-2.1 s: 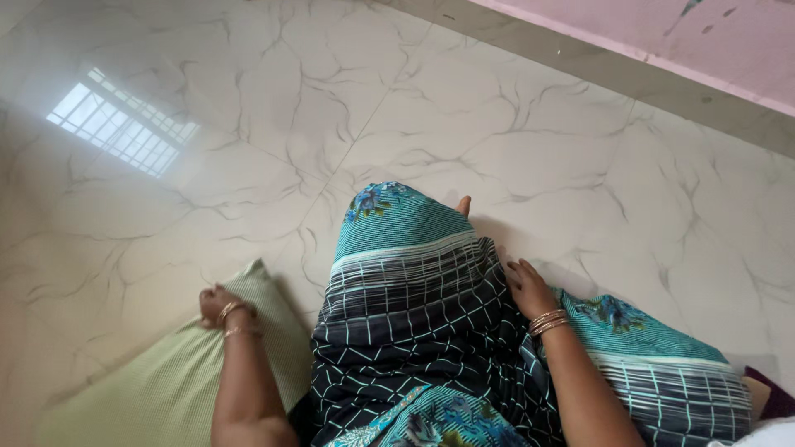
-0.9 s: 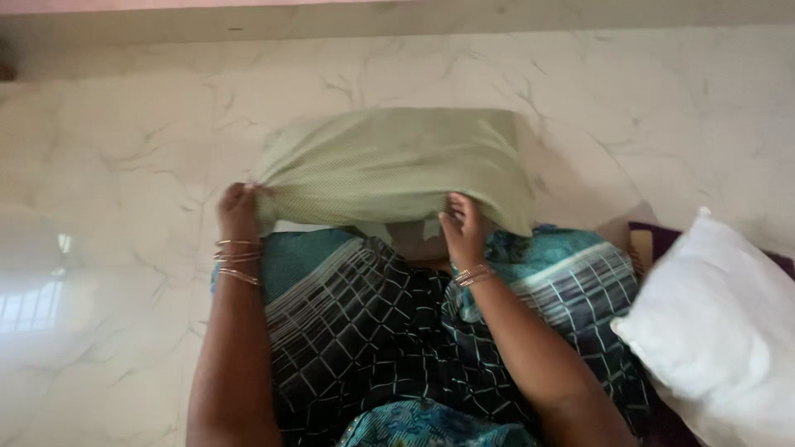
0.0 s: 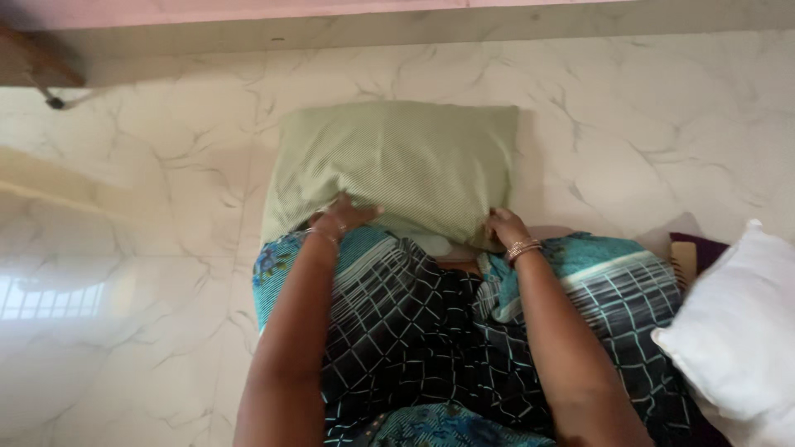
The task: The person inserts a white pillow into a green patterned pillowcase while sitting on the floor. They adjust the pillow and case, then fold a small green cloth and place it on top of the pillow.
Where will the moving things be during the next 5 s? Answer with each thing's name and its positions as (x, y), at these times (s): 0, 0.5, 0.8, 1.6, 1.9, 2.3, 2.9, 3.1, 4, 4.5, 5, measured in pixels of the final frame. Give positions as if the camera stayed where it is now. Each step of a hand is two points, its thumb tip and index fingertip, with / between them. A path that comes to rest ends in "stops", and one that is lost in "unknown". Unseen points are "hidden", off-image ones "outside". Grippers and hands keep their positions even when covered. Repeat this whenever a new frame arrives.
green checked pillowcase: (395, 168) (393, 157) (394, 150) (391, 152) (392, 149) (393, 151) (493, 167) (458, 158) (454, 158) (462, 146) (476, 155)
white pillow: hidden hidden hidden hidden hidden hidden hidden hidden (446, 249) (455, 233) (464, 233)
left hand: (383, 211)/(344, 192) (393, 211)/(356, 174) (394, 209)/(357, 174) (424, 241)/(424, 182) (418, 209)/(422, 184) (367, 177)/(371, 165) (397, 173)/(398, 166) (396, 182)/(389, 173) (454, 238)/(454, 228) (477, 253)/(481, 258) (447, 236)/(441, 221)
right hand: (484, 216)/(487, 207) (492, 209)/(499, 215) (500, 199)/(504, 199) (468, 203)/(462, 192) (464, 205)/(467, 180) (520, 182)/(559, 166) (593, 203)/(620, 189) (543, 212)/(564, 188) (526, 204)/(510, 203) (582, 186)/(564, 189) (519, 228)/(568, 190)

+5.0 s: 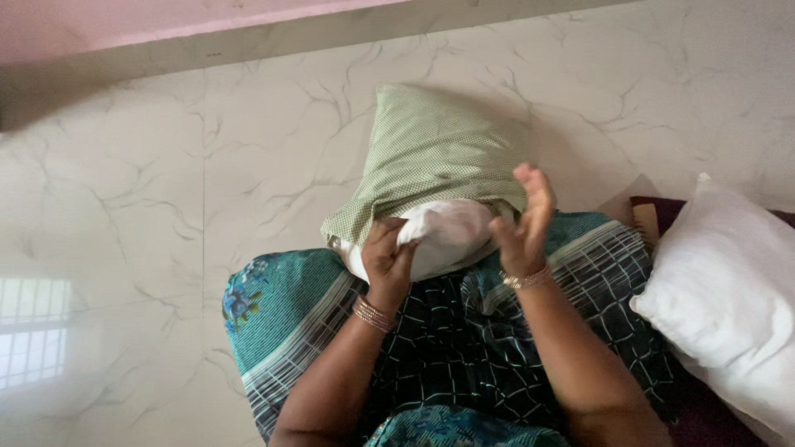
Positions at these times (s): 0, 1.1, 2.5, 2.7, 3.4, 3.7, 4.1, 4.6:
green checked pillowcase: (435, 155) (460, 141) (456, 123) (452, 118) (481, 128) (486, 134) (482, 131) (505, 126)
white pillow: (435, 233) (520, 218) (366, 188) (374, 190) (407, 193) (400, 197) (389, 200) (426, 169)
left hand: (418, 239)/(411, 225) (405, 221)/(406, 229) (382, 213)/(380, 196) (378, 217)/(377, 195) (355, 239)/(347, 238) (350, 182)/(330, 185) (348, 147)/(328, 164) (432, 157)/(424, 137)
right hand: (487, 221)/(527, 178) (644, 194)/(628, 192) (408, 244)/(425, 196) (425, 214)/(435, 170) (494, 199)/(496, 174) (478, 203)/(484, 181) (444, 215)/(453, 179) (436, 221)/(455, 184)

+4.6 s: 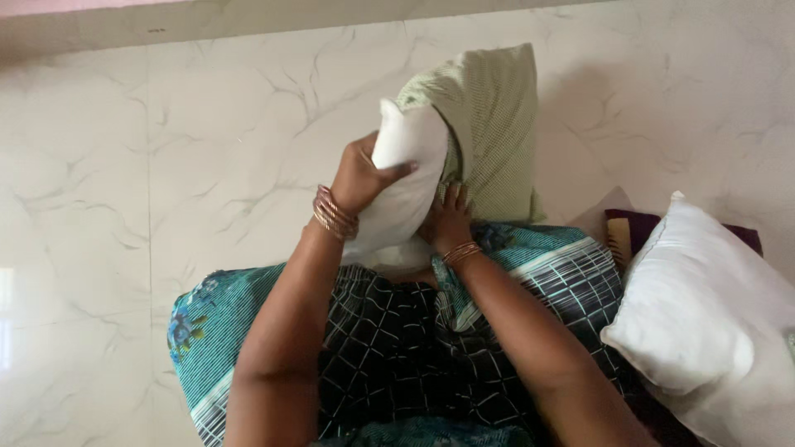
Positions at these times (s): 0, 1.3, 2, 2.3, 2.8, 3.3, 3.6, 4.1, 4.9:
green checked pillowcase: (488, 130) (537, 130) (464, 135) (478, 135) (465, 113) (446, 142) (433, 141) (485, 135) (506, 159)
white pillow: (404, 180) (385, 216) (348, 160) (361, 162) (380, 193) (345, 207) (322, 209) (264, 206) (397, 188)
left hand: (410, 169)/(402, 147) (314, 239)/(289, 210) (362, 220)/(352, 192) (369, 210)/(375, 202) (326, 213)/(326, 218) (267, 195)/(259, 204) (219, 210)/(219, 223) (122, 263)/(136, 263) (402, 229)/(388, 217)
right hand: (416, 226)/(436, 189) (510, 177)/(507, 144) (426, 226)/(423, 186) (414, 232)/(408, 193) (489, 171)/(510, 139) (478, 173)/(484, 152) (462, 191)/(482, 167) (552, 140)/(547, 139) (452, 220)/(443, 201)

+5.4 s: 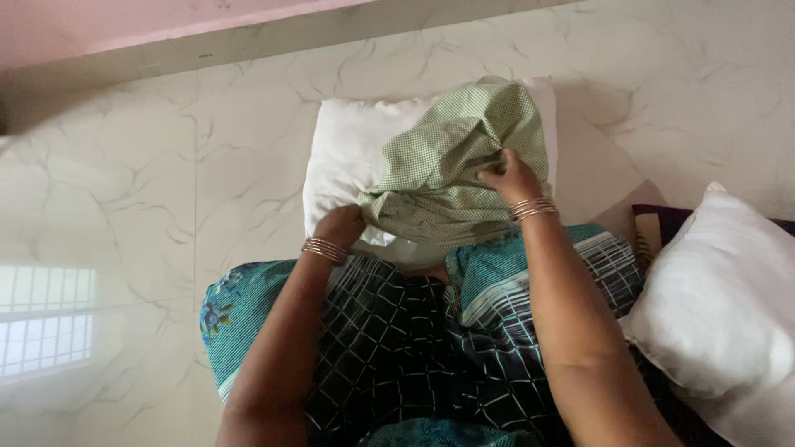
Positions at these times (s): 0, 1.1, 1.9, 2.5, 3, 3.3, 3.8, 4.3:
green checked pillowcase: (460, 161) (487, 178) (476, 229) (483, 263) (486, 247) (515, 220) (483, 264) (422, 167)
left hand: (367, 222)/(363, 218) (436, 244)/(430, 238) (483, 353)/(483, 347) (485, 390)/(487, 386) (456, 334)/(459, 327) (366, 264)/(363, 258) (329, 250)/(329, 250) (322, 187)/(309, 187)
right hand: (484, 174)/(503, 153) (461, 193)/(467, 191) (494, 197)/(494, 187) (485, 192)/(499, 183) (576, 156)/(571, 150) (783, 172)/(752, 167) (667, 126)/(651, 104) (539, 165)/(570, 144)

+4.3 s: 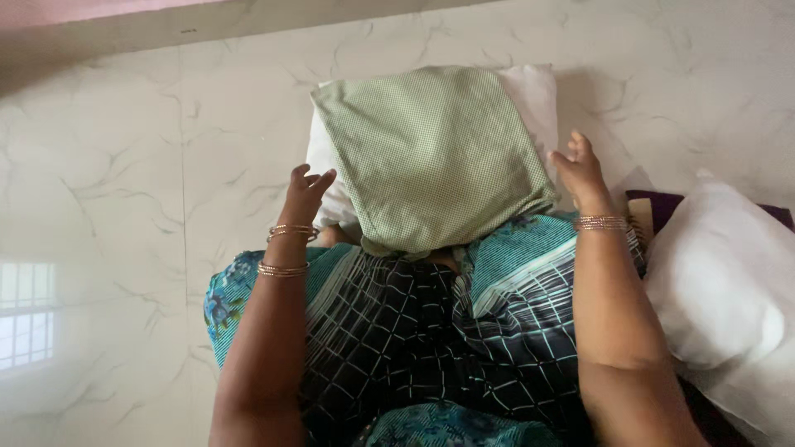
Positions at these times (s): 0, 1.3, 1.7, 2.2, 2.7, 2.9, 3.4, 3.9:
green checked pillowcase: (429, 155) (418, 152) (413, 154) (436, 159) (444, 166) (444, 172) (482, 189) (486, 186)
left hand: (328, 176)/(313, 175) (338, 195)/(352, 201) (396, 229)/(387, 212) (368, 219)/(366, 226) (385, 261)/(395, 233) (411, 279)/(421, 270) (464, 327)/(462, 323) (466, 300)/(468, 294)
right hand: (547, 152)/(575, 132) (600, 129)/(579, 129) (512, 158)/(533, 142) (592, 131)/(600, 145) (619, 155)/(628, 134) (595, 177)/(607, 151) (664, 181)/(679, 175) (667, 184)/(680, 175)

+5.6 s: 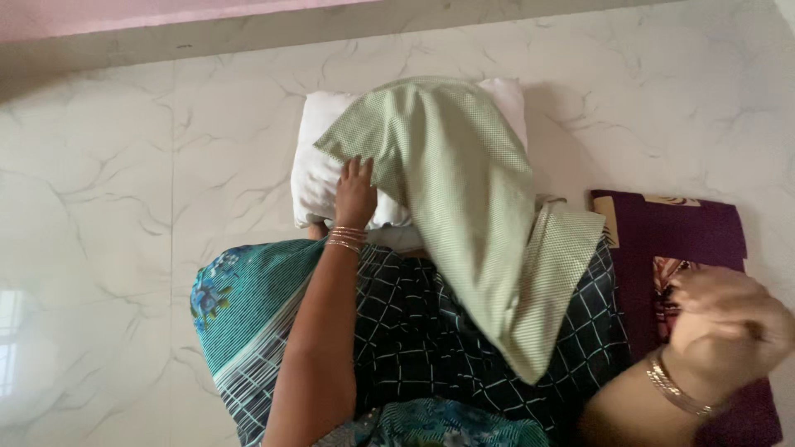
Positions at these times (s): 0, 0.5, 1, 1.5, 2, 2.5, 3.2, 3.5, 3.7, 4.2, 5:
green checked pillowcase: (470, 205) (464, 197) (461, 199) (420, 154) (404, 177) (418, 71) (423, 144) (416, 157) (412, 154) (415, 147) (378, 139)
left hand: (371, 187)/(368, 157) (339, 171)/(335, 158) (334, 166)/(336, 157) (180, 86)/(178, 78) (166, 95)/(174, 90) (105, 110)/(104, 100) (271, 219)/(270, 215) (266, 233)/(263, 227) (263, 231)/(262, 229) (264, 194)/(262, 195) (385, 208)/(385, 209)
right hand: (701, 317)/(692, 309) (508, 358)/(491, 341) (516, 348)/(502, 339) (694, 254)/(695, 247) (624, 101)/(620, 96) (703, 56)/(712, 57) (594, 170)/(606, 151) (574, 182)/(591, 162) (564, 186)/(578, 169) (572, 176)/(581, 163) (397, 208)/(393, 199)

